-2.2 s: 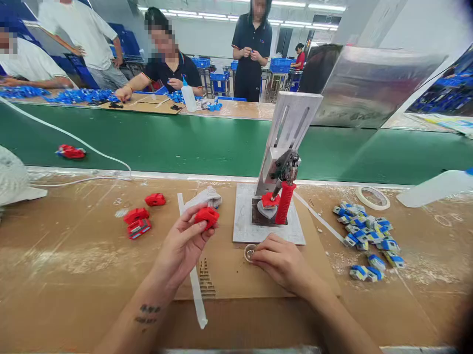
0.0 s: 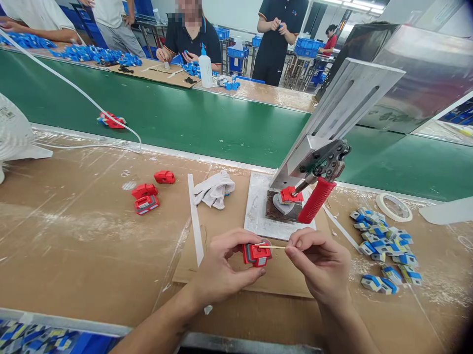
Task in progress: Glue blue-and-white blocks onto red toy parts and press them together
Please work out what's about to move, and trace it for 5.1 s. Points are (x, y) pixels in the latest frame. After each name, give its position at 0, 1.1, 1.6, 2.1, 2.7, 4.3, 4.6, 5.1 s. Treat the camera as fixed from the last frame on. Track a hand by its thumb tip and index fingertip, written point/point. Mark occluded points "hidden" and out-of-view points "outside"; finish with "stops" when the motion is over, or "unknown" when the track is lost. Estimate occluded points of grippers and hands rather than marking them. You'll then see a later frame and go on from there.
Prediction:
red toy cab part: (256, 254) (248, 239) (252, 245) (250, 245) (247, 245) (231, 222) (235, 224) (270, 258)
blue-and-white block: hidden hidden hidden hidden hidden hidden (377, 237) (306, 283)
thin wooden glue stick: (273, 247) (278, 248) (265, 250) (268, 248) (268, 249) (289, 248) stops
left hand: (263, 268)/(266, 245) (252, 247)/(254, 235) (256, 253)/(261, 242) (254, 253)/(259, 242) (250, 251)/(259, 241) (240, 230)/(231, 215) (247, 236)/(236, 216) (273, 285)/(271, 250)
right hand: (286, 247)/(298, 254) (289, 245)/(299, 249) (277, 247)/(287, 250) (280, 245)/(291, 250) (279, 248)/(289, 253) (358, 214)/(352, 213) (395, 233)/(382, 221) (295, 295)/(312, 266)

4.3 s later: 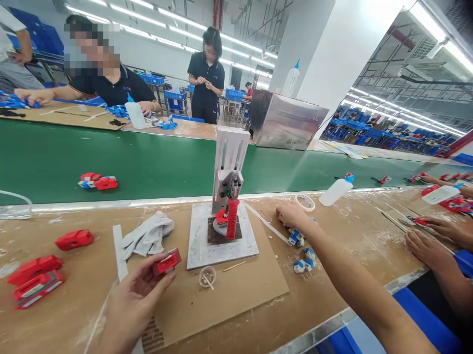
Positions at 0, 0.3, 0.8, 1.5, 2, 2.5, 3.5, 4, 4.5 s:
red toy cab part: (167, 263) (169, 262) (200, 281) (191, 286) (195, 281) (195, 231) (213, 267) (190, 239) (175, 221)
assembled red and blue toy: (222, 217) (222, 217) (222, 217) (222, 217) (222, 217) (222, 217) (249, 254) (340, 237) hidden
blue-and-white block: hidden (284, 228) (233, 288) (206, 296) (200, 297) (201, 241) (211, 288) (195, 250) (185, 227)
left hand: (176, 267)/(168, 255) (181, 269)/(172, 253) (203, 305)/(204, 273) (200, 313)/(202, 284) (199, 304)/(197, 287) (204, 250)/(216, 236) (206, 305)/(232, 260) unknown
right hand: (282, 214)/(279, 214) (289, 222)/(285, 215) (228, 305)/(233, 271) (210, 312)/(209, 289) (206, 308)/(202, 291) (234, 257)/(228, 242) (261, 266)/(263, 262) (342, 241)/(347, 238) (355, 206)/(362, 206)

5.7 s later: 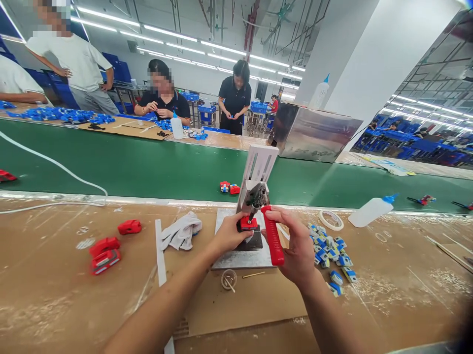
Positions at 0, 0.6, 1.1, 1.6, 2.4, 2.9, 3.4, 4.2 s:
red toy cab part: (129, 227) (129, 227) (129, 227) (129, 227) (197, 254) (192, 253) (214, 271) (220, 280)
thin wooden glue stick: (254, 274) (254, 274) (254, 274) (254, 274) (245, 275) (239, 276) (248, 272) (234, 273)
red press lever handle: (273, 237) (265, 238) (259, 231) (256, 226) stops
left hand: (251, 233)/(253, 218) (251, 234)/(253, 217) (250, 234)/(253, 217) (175, 219)/(180, 209) (189, 248)/(198, 235) (190, 249)/(191, 231) (223, 282)/(218, 262) (229, 291)/(224, 270)
right hand: (267, 237)/(279, 216) (269, 237)/(268, 214) (256, 232)/(250, 241) unknown

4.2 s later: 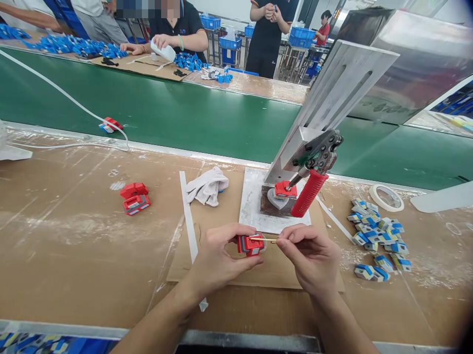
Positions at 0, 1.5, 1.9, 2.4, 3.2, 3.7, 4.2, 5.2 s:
red toy cab part: (251, 245) (238, 235) (248, 242) (248, 243) (247, 241) (244, 239) (245, 239) (241, 237)
thin wooden glue stick: (265, 239) (261, 242) (269, 242) (263, 245) (263, 244) (266, 242) (264, 243) (278, 241)
left hand: (261, 258)/(256, 236) (247, 241)/(246, 230) (259, 250)/(257, 238) (259, 250)/(257, 239) (257, 249)/(256, 237) (256, 247)/(254, 236) (250, 245)/(256, 235) (249, 243)/(251, 233)
right hand: (278, 241)/(290, 245) (270, 240)/(273, 246) (284, 239)/(297, 245) (276, 242)/(289, 248) (276, 242)/(289, 247) (278, 241)/(290, 246) (276, 242)/(288, 247) (287, 243)/(295, 249)

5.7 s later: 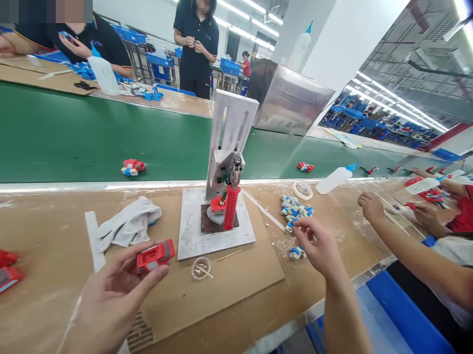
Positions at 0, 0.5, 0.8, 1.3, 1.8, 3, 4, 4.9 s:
red toy cab part: (218, 205) (218, 205) (218, 205) (218, 205) (218, 205) (218, 205) (191, 235) (309, 232)
red toy cab part: (156, 256) (174, 291) (189, 319) (200, 306) (200, 306) (171, 263) (152, 267) (180, 194)
blue-and-white block: hidden hidden hidden hidden hidden hidden (192, 259) (325, 235)
blue-and-white block: hidden (296, 261) (268, 290) (226, 321) (217, 320) (177, 284) (142, 295) (186, 206)
right hand: (292, 230)/(290, 229) (296, 263)/(294, 252) (279, 306)/(276, 291) outside/(232, 314) (205, 340)/(220, 320) (258, 262)/(241, 241) (241, 251)/(236, 219) unknown

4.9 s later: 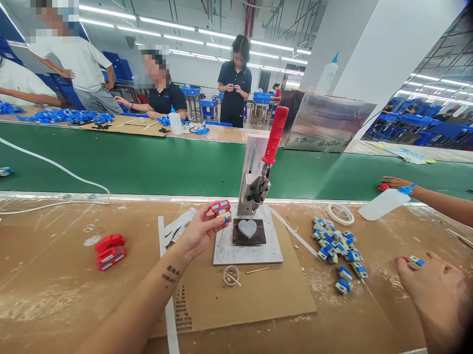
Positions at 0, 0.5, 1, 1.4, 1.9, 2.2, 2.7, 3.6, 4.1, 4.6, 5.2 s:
red toy cab part: (352, 258) (407, 266) stops
red toy cab part: (220, 207) (245, 215) (247, 218) stops
red toy cab part: (109, 243) (109, 243) (109, 243) (109, 243) (109, 243) (109, 243) (109, 243) hidden hidden (88, 301) (193, 248)
red toy cab part: (111, 259) (111, 259) (111, 259) (111, 259) (111, 259) (111, 259) (111, 259) (108, 242) (140, 277) (146, 273) (146, 273)
blue-and-white block: (366, 261) (418, 263) stops
red press lever handle: (276, 135) (276, 136) (275, 228) (268, 233) (268, 233) (270, 233) (264, 233) (258, 221) stops
left hand: (227, 216)/(222, 203) (250, 225)/(249, 211) (253, 228)/(253, 214) (253, 228)/(254, 216) (254, 228)/(254, 216) (254, 228)/(254, 216) (253, 229)/(254, 215) (129, 234)/(126, 222) (126, 286)/(134, 269) (84, 280)/(92, 275) (201, 246)/(193, 241)

